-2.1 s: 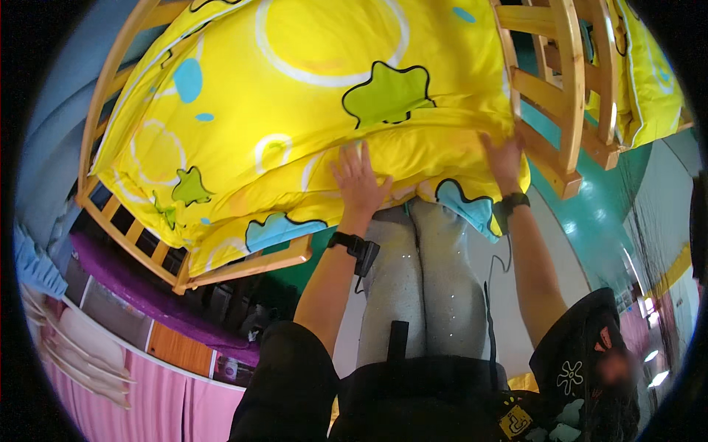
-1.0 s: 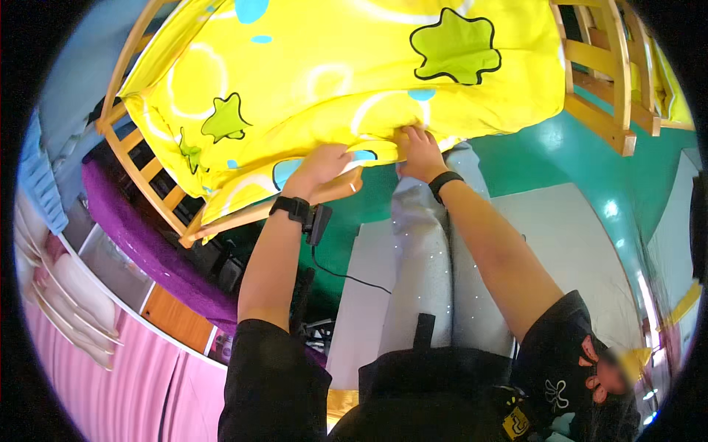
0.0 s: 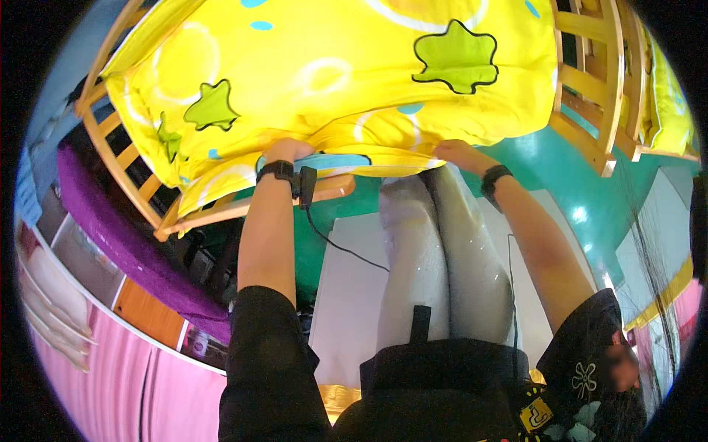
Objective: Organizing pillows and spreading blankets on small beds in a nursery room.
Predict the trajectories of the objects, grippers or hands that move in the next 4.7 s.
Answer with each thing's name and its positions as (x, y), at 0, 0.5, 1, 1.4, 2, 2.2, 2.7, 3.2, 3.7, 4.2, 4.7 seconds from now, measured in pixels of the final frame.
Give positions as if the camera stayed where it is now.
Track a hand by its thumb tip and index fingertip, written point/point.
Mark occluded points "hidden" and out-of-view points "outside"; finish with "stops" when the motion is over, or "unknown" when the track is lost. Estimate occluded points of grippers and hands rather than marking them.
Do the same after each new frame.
yellow patterned blanket: (332, 75) (275, 83) (235, 111) (179, 142) (177, 150) (167, 124) (168, 150) (156, 149) (191, 125) (203, 123) (196, 119)
left hand: (318, 151)/(307, 151) (202, 205)/(190, 195) (198, 195)/(193, 186) (180, 214)/(181, 205) (147, 179)/(158, 175) (144, 149)/(145, 147) (121, 110)/(131, 105) (103, 139)/(100, 141) (154, 119)/(147, 98) (168, 107)/(160, 89) (170, 79)/(152, 65)
right hand: (443, 158)/(442, 154) (482, 139)/(482, 143) (237, 191)/(233, 176) (207, 202)/(185, 176) (204, 239)/(205, 225) (213, 245)/(208, 237) (239, 280)/(239, 272) (202, 253)/(202, 241) (198, 215)/(203, 201) (185, 217)/(200, 198) (185, 219)/(192, 200)

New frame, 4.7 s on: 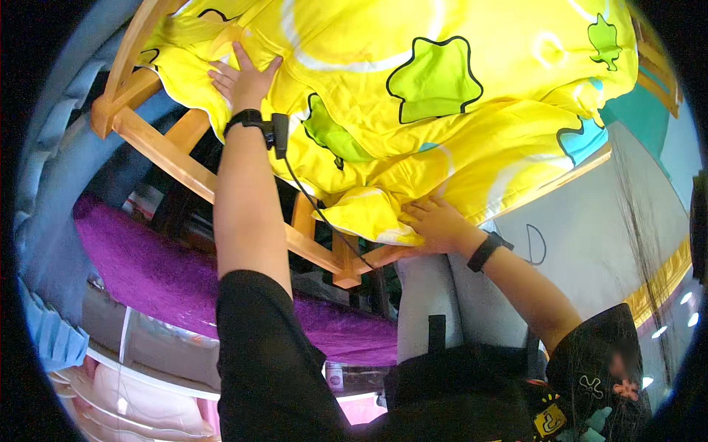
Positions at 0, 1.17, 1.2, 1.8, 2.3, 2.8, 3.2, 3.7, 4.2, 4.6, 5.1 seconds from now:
yellow patterned blanket: (426, 94) (436, 107) (433, 106) (436, 87) (439, 93) (439, 75) (482, 56) (507, 4) stops
left hand: (279, 58)/(234, 44) (341, 226)/(336, 229) (338, 232)/(334, 236) (357, 220)/(345, 212) (402, 232)/(392, 206) (379, 199)/(369, 196) (452, 151)/(449, 141) (548, 121)/(533, 120) (588, 140)/(578, 137) (601, 109)/(590, 105) (641, 79)/(633, 67)
right hand: (407, 248)/(404, 218) (438, 268)/(425, 265) (432, 269)/(422, 265) (360, 170)/(343, 154) (449, 206)/(441, 181) (444, 222)/(439, 206) (563, 234)/(559, 224) (618, 236)/(609, 235) (640, 257)/(634, 250) (666, 235)/(661, 228) unknown

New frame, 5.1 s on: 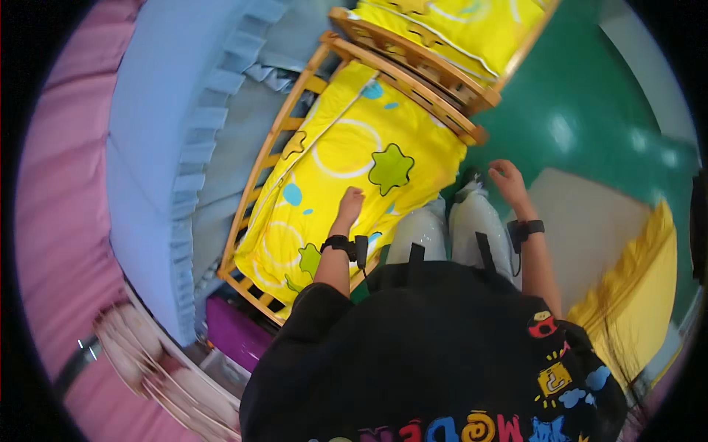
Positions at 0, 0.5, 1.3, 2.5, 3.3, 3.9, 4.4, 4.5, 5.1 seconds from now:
yellow patterned blanket: (337, 197) (337, 197) (337, 197) (343, 181) (338, 188) stops
left hand: (358, 199)/(355, 195) (378, 217)/(378, 219) (347, 87)/(353, 85) (306, 107)/(301, 103) (366, 137)/(364, 137) (408, 244)/(406, 245) (446, 258)/(447, 256) (436, 254)/(437, 252) (459, 258)/(463, 258)
right hand: (490, 168)/(490, 162) (414, 86)/(409, 60) (412, 87)/(413, 77) (403, 85)/(402, 75) (407, 86)/(406, 75) (489, 117)/(492, 120) (567, 86)/(563, 89) (580, 89)/(576, 93) (585, 152)/(584, 149)

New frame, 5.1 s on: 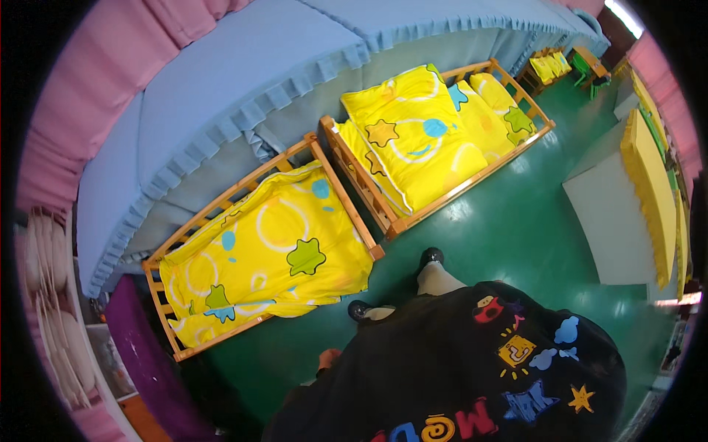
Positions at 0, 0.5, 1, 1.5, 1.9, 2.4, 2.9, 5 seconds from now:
yellow patterned blanket: (412, 138) (412, 138) (412, 138) (419, 127) (423, 111) (430, 108) (441, 111) (459, 135)
left hand: (334, 349)/(338, 351) (391, 242)/(392, 245) (408, 215)/(396, 218) (448, 154)/(444, 151) (491, 117)/(491, 114) (476, 129)/(476, 132) (520, 122)/(516, 123) (430, 138)/(414, 145)
right hand: (484, 293)/(484, 290) (510, 249)/(509, 252) (520, 269)/(519, 273) (498, 170)/(497, 170) (484, 120)/(484, 113) (459, 109)/(459, 108) (492, 133)/(487, 131) (544, 81)/(540, 77)

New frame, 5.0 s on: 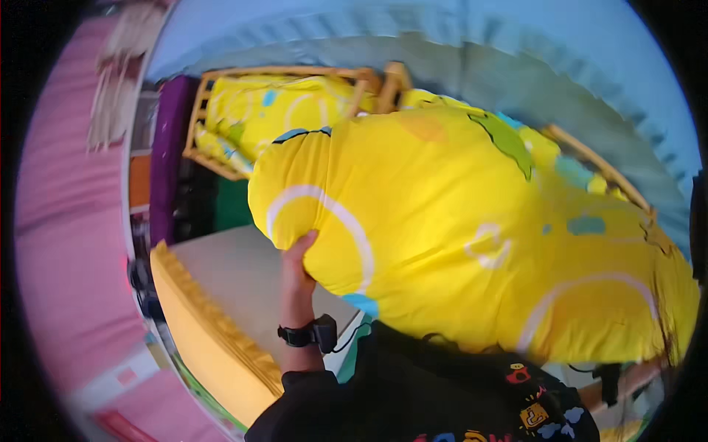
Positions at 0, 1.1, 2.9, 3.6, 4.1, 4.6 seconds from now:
yellow patterned blanket: (470, 232) (201, 314) (246, 94) (203, 142) (216, 135) (207, 141)
left hand: (313, 235)/(309, 218) (167, 332)/(167, 320) (170, 205)/(174, 209) (182, 169)/(175, 171) (184, 163)/(179, 163) (196, 186)/(199, 182)
right hand: (640, 323)/(647, 313) (82, 348)/(66, 336) (226, 22)/(231, 21) (220, 176)/(224, 180) (211, 195)/(215, 199) (196, 133)/(211, 134)

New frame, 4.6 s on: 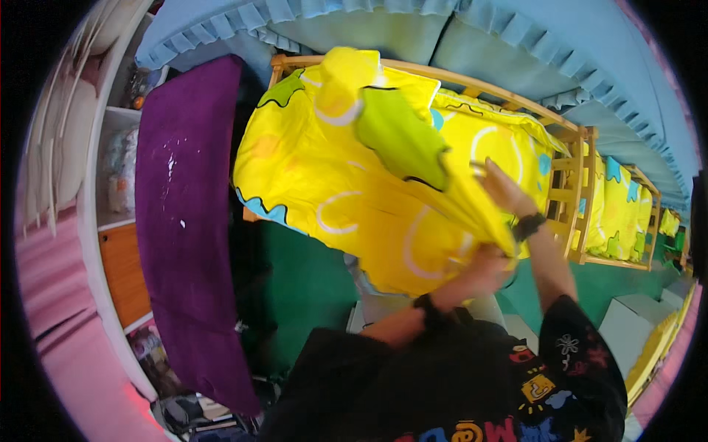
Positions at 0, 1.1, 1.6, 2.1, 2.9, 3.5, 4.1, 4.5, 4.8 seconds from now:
yellow patterned blanket: (376, 177) (420, 176) (397, 136) (378, 157) (422, 159) (424, 154) (409, 175) (438, 174) (461, 167)
left hand: (510, 271)/(510, 261) (404, 94)/(384, 79) (317, 62)/(316, 50) (381, 151)/(379, 139) (415, 255)/(417, 235) (463, 250)/(462, 249) (368, 215)/(350, 200) (401, 199)/(387, 194) (509, 153)/(512, 123)
right hand: (489, 161)/(471, 166) (483, 304)/(483, 305) (502, 213)/(511, 211) (476, 186)/(499, 184) (560, 142)/(565, 143) (541, 113)/(548, 103) (496, 233)/(519, 240) (528, 224)/(535, 227) (448, 197)/(448, 198)

